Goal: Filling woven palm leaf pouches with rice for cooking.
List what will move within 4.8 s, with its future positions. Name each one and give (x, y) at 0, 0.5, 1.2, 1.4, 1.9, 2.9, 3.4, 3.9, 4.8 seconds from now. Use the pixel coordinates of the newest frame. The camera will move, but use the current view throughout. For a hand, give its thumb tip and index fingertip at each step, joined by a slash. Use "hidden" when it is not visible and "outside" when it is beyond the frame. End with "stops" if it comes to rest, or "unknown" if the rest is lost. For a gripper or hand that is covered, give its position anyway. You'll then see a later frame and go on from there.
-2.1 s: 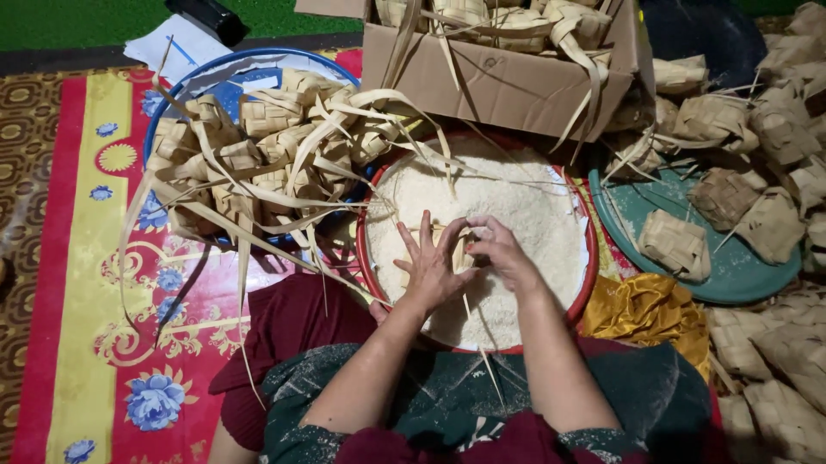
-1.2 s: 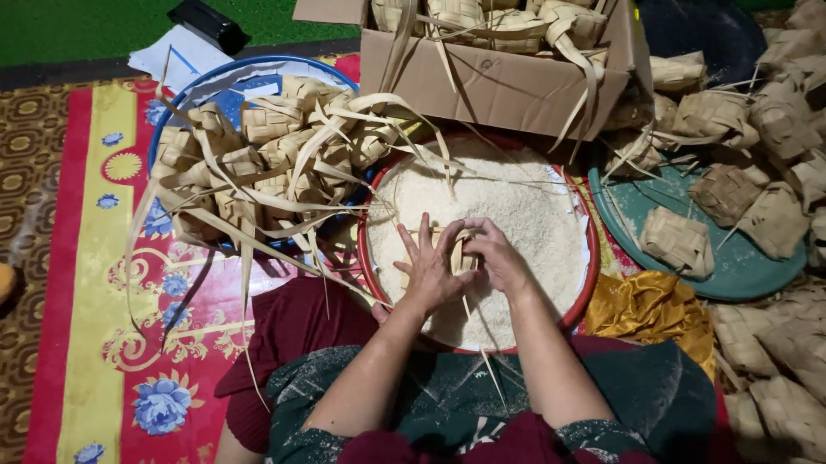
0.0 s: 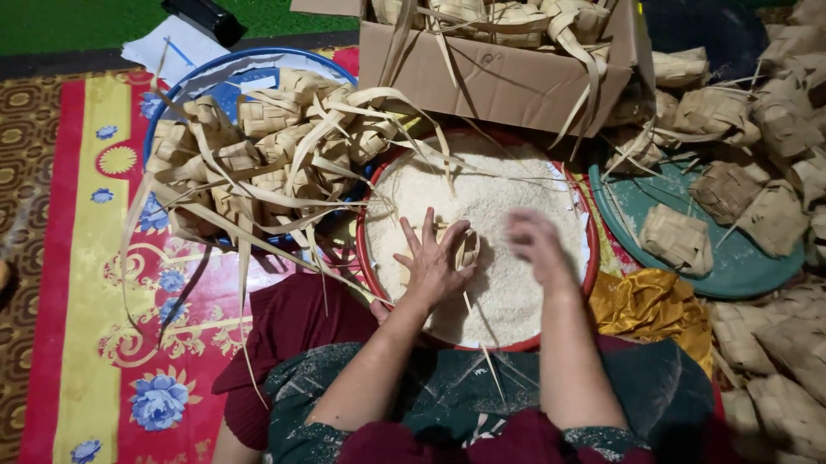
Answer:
right hand: (510, 228)/(509, 211) (529, 225)/(513, 225) (550, 178)/(518, 186) (543, 220)/(545, 232) (536, 214)/(522, 208) (502, 227)/(495, 240) (532, 221)/(512, 216) (556, 176)/(538, 189) (514, 234)/(498, 233)

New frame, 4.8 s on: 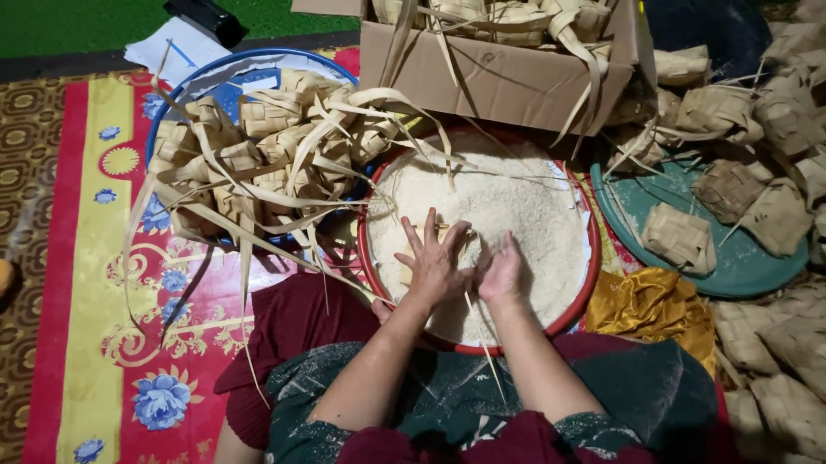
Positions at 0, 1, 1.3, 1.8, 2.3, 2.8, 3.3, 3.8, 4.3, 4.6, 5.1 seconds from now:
right hand: (515, 235)/(499, 233) (493, 231)/(483, 229) (534, 210)/(519, 210) (494, 234)/(490, 222) (527, 212)/(513, 217) (486, 239)/(492, 249) (512, 232)/(498, 229) (540, 199)/(518, 209) (479, 276)/(458, 257) (480, 260)/(467, 245) (473, 258)/(460, 241)

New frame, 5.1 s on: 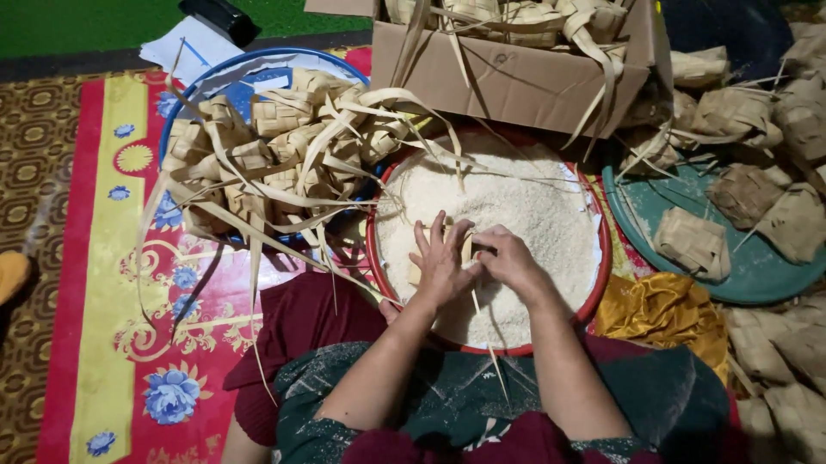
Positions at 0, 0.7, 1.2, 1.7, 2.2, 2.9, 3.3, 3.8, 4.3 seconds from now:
woven palm leaf pouch: (452, 254) (465, 250) (470, 244) (467, 252) stops
left hand: (480, 265)/(471, 228) (493, 259)/(485, 221) (499, 256)/(482, 218) (494, 266)/(477, 222) (489, 266)/(477, 223) (489, 272)/(481, 230) stops
right hand: (478, 260)/(466, 243) (493, 254)/(481, 232) (479, 254)/(472, 226) (501, 250)/(490, 240) (521, 242)/(539, 244) (579, 182)/(561, 193) (518, 234)/(525, 252) (581, 201)/(560, 207) (580, 186)/(554, 183)

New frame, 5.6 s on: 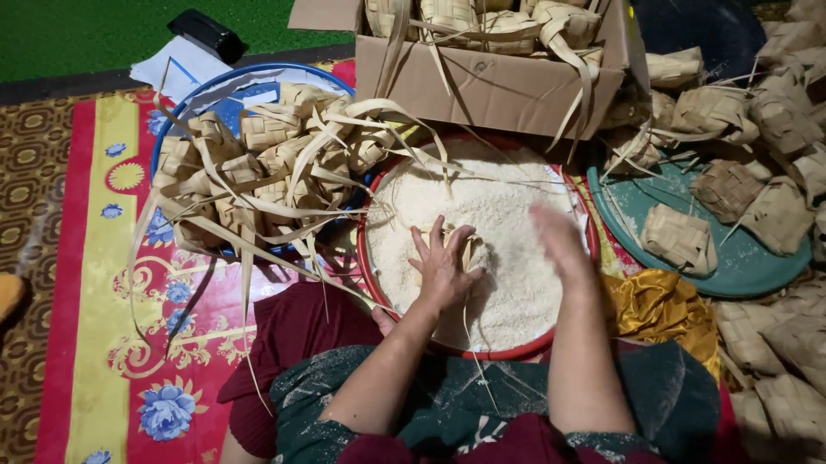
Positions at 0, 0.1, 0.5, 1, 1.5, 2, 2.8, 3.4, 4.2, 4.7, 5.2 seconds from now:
right hand: (533, 208)/(529, 215) (506, 238)/(520, 244) (540, 218)/(520, 213) (518, 213)/(514, 206) (509, 230)/(497, 239) (562, 202)/(537, 200) (510, 242)/(510, 245) (563, 192)/(537, 193) (525, 231)/(510, 228) (531, 200)/(516, 207) (464, 242)/(471, 260)

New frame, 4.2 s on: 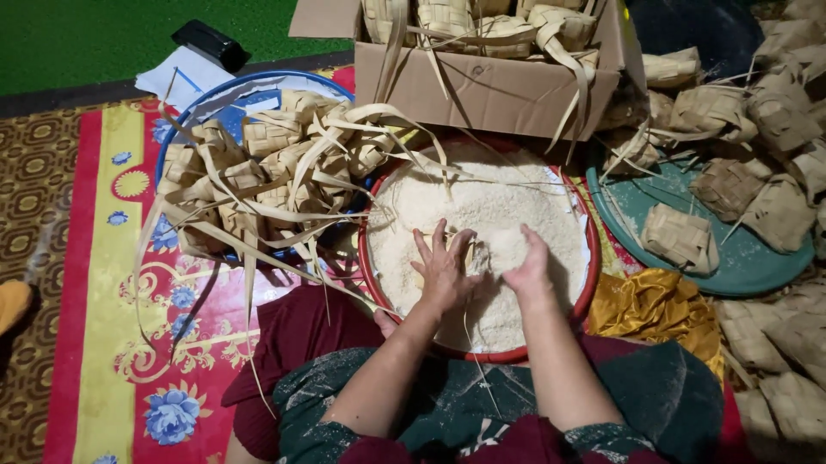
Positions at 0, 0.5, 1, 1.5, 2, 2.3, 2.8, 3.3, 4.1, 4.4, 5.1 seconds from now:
right hand: (525, 232)/(511, 230) (530, 201)/(514, 208) (463, 244)/(471, 262) (523, 231)/(528, 231) (531, 210)/(519, 209) (559, 185)/(536, 191) (508, 224)/(505, 231) (564, 194)/(540, 201) (498, 234)/(503, 237) (538, 217)/(524, 220) (504, 252)/(515, 255)

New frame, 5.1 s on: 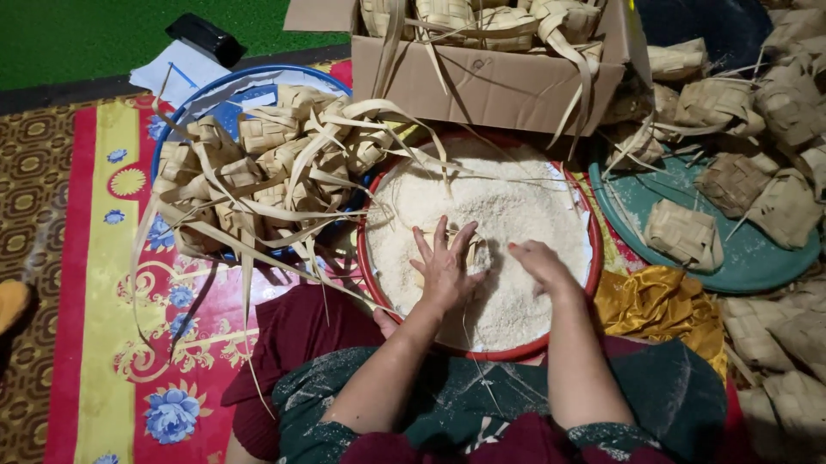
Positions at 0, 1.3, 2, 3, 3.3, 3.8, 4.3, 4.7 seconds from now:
right hand: (502, 250)/(514, 252) (530, 197)/(514, 208) (521, 229)/(506, 234) (492, 233)/(498, 235) (531, 207)/(518, 209) (521, 208)/(514, 208) (520, 231)/(508, 238) (513, 210)/(500, 222)

